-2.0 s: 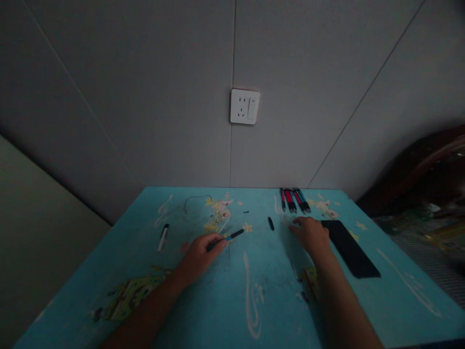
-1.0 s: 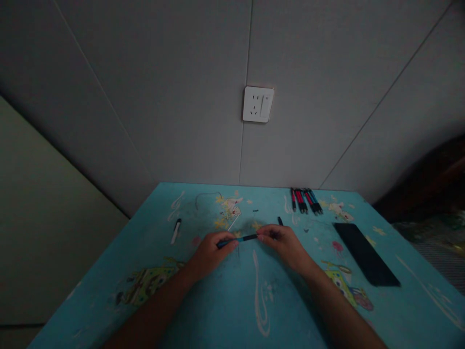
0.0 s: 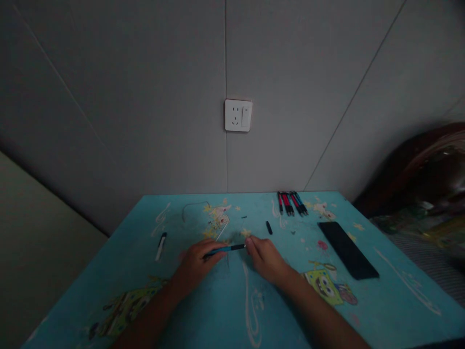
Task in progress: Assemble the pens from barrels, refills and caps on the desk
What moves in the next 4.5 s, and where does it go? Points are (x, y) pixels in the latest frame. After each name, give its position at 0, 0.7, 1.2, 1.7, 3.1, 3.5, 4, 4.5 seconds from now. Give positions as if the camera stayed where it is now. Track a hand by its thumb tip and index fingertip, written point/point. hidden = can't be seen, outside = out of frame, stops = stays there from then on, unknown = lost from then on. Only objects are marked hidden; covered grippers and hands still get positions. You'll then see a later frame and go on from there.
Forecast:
blue pen with black grip: (226, 249) (230, 252) (279, 198) (300, 201) stops
white pen barrel: (161, 246) (161, 246) hidden hidden (208, 233) (214, 230) (225, 231) (232, 231)
thin white pen refill: (221, 232) (221, 232) (221, 232) (221, 232) (217, 240) (240, 229) (247, 228) (252, 222)
left hand: (224, 253)/(227, 249) (218, 256)/(226, 251) (192, 229)/(193, 225) (169, 233)/(167, 230) (201, 228)/(199, 228) (204, 232)/(204, 228) (214, 238)/(215, 233) (223, 247)/(226, 234)
right hand: (247, 243)/(247, 253) (245, 249)/(250, 262) (293, 210)/(289, 217) (300, 208)/(304, 214) (227, 237)/(227, 237) (245, 231)/(240, 230) (243, 231)/(238, 226) (251, 225)/(244, 225)

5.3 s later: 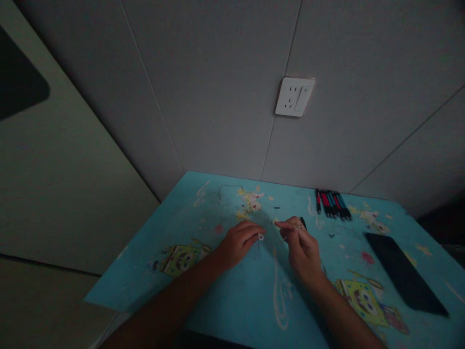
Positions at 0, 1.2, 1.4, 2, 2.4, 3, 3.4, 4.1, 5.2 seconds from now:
white pen barrel: (259, 236) (260, 235) (260, 235) (260, 232) (256, 224) (253, 226) (251, 227) (250, 229) (258, 233)
thin white pen refill: (286, 225) (292, 224) (278, 226) (269, 228) hidden hidden hidden hidden hidden
black pen grip section: (303, 222) (303, 222) (303, 222) (303, 222) (301, 221) (299, 220) (284, 207) hidden (282, 233)
small dark pen spring: (277, 207) (277, 207) (277, 207) (277, 207) (277, 207) (277, 207) (277, 207) hidden (268, 231)
left hand: (260, 236)/(269, 233) (262, 240)/(268, 234) (262, 240)/(269, 234) (258, 238)/(265, 230) (252, 234)/(264, 222) (253, 230)/(256, 229) (255, 231)/(253, 233) (254, 232)/(251, 236) (258, 237)/(261, 236)
right hand: (290, 231)/(276, 225) (287, 227)/(284, 224) (275, 230)/(272, 223) (275, 226)/(271, 229) (286, 219)/(283, 215) (301, 222)/(302, 222) (286, 209)/(282, 205) (277, 209)/(278, 210) (275, 235)/(271, 232)

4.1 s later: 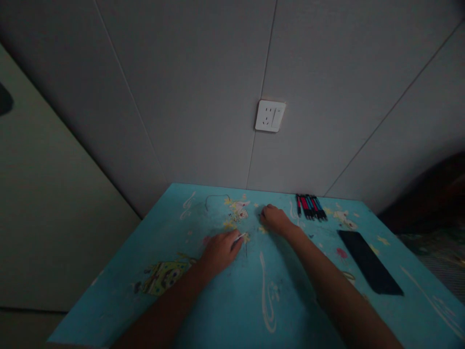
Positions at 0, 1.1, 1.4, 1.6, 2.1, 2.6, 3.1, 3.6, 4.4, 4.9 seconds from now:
white pen barrel: (238, 238) (245, 241) (247, 243) (247, 243) (246, 242) (246, 241) (246, 242) (246, 243) (244, 249) hidden
black pen grip section: hidden (267, 238) (266, 239) (263, 242) (262, 240) (260, 240) (257, 244) (260, 240) (255, 246) (252, 244)
left hand: (242, 240)/(239, 244) (246, 245)/(248, 244) (247, 247)/(251, 243) (248, 248)/(252, 241) (245, 247)/(245, 251) (244, 247)/(244, 251) (245, 249)/(244, 255) (244, 247)/(246, 250) (249, 253)/(249, 251) (245, 246)/(240, 252)
right hand: (263, 215)/(264, 216) (260, 240)/(257, 238) (259, 241)/(255, 240) (257, 245)/(252, 243) (261, 243)/(255, 234) (262, 242)/(258, 240) (258, 249)/(256, 245) (262, 246)/(259, 241) (256, 250)/(253, 247) (254, 251)/(252, 242)

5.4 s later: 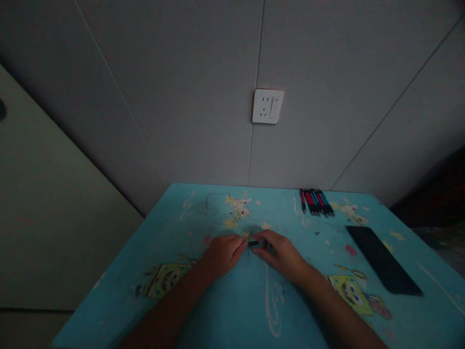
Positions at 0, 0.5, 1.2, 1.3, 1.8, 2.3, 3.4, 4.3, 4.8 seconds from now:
white pen barrel: hidden hidden (245, 230) (244, 229) (243, 230) (228, 218) (243, 230) stops
black pen grip section: (254, 243) (252, 248) (261, 236) (260, 235) (259, 236) (242, 215) (259, 232) (259, 236) (256, 239)
small metal pen tip: (317, 234) (317, 234) (317, 234) (317, 234) (317, 234) hidden (268, 233) hidden hidden
left hand: (245, 245)/(242, 251) (248, 252)/(245, 254) (228, 222)/(238, 224) (228, 221)/(239, 220) (227, 223)/(241, 223) (219, 220)/(221, 217) (233, 228)/(236, 226) stops
right hand: (256, 250)/(255, 242) (255, 252)/(259, 258) (267, 234)/(266, 253) (265, 235)/(265, 254) (264, 235)/(260, 252) (316, 231)/(321, 230) (268, 235)/(266, 233) (268, 236)/(264, 248) (265, 240)/(264, 260)

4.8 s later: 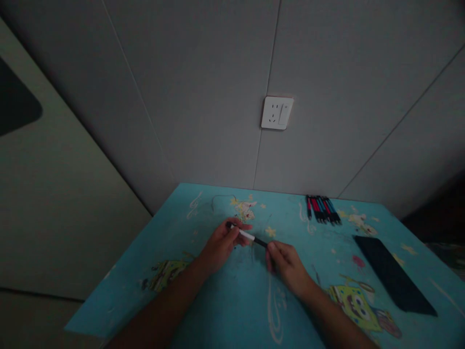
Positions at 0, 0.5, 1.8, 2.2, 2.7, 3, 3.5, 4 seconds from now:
white pen barrel: (246, 234) (238, 233) (241, 231) (275, 208) (306, 201) stops
black pen grip section: (261, 242) (249, 248) (251, 248) (284, 221) (308, 209) stops
left hand: (238, 228)/(240, 226) (235, 223)/(233, 219) (240, 229)/(240, 216) (234, 226)/(236, 223) (243, 241)/(247, 240) (242, 241)/(246, 238) (245, 245)/(250, 244) (255, 264)/(247, 269)
right hand: (269, 244)/(268, 264) (253, 257)/(255, 270) (253, 257)/(253, 261) (290, 228)/(289, 234) (307, 219)/(309, 222) unknown

